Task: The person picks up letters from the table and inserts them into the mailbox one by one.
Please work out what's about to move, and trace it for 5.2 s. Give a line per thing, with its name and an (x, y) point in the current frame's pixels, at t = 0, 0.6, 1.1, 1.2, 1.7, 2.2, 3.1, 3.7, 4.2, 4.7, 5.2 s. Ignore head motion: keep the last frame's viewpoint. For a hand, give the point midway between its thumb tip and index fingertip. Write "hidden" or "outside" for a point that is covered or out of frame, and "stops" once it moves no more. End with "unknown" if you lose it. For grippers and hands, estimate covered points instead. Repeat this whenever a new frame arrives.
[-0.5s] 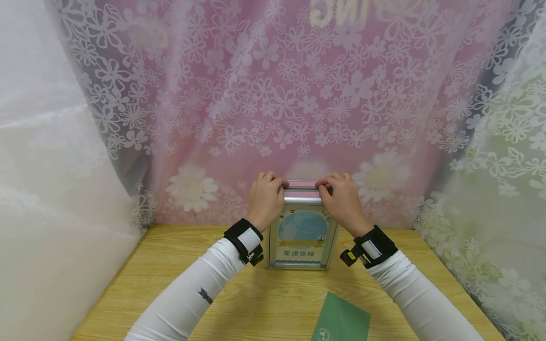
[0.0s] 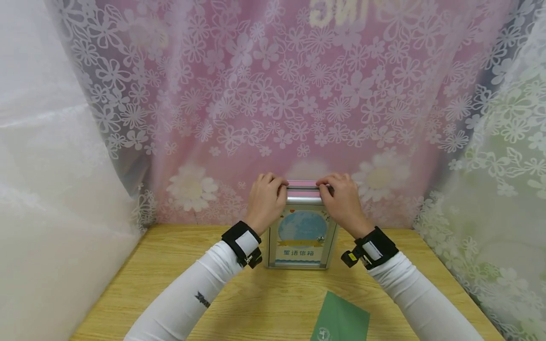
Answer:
green envelope: (340, 327) (340, 327) (340, 327) (340, 327) (342, 333) (337, 329) (335, 306) (333, 285) (329, 257) (322, 214) (320, 167)
left hand: (290, 186) (316, 232) (341, 296) (342, 304) (340, 314) (334, 307) (329, 274) (320, 259) (312, 259) (306, 220) (302, 177)
right hand: (322, 185) (334, 188) (351, 197) (353, 200) (371, 214) (375, 225) (344, 265) (346, 246) (350, 222) (345, 212) (342, 166)

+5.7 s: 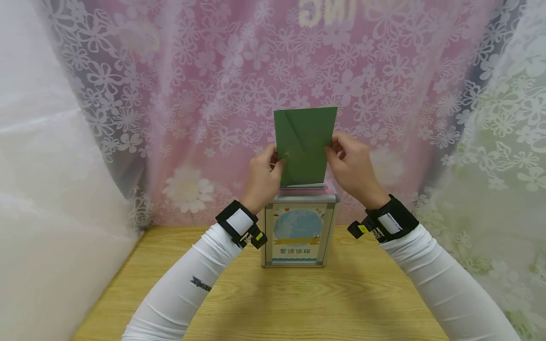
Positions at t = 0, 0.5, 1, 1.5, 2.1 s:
green envelope: (304, 148) (303, 156) (301, 171) (296, 179) (295, 185)
left hand: (290, 156) (288, 165) (287, 167) (282, 171) (283, 182)
right hand: (327, 146) (324, 149) (324, 146) (314, 171) (314, 183)

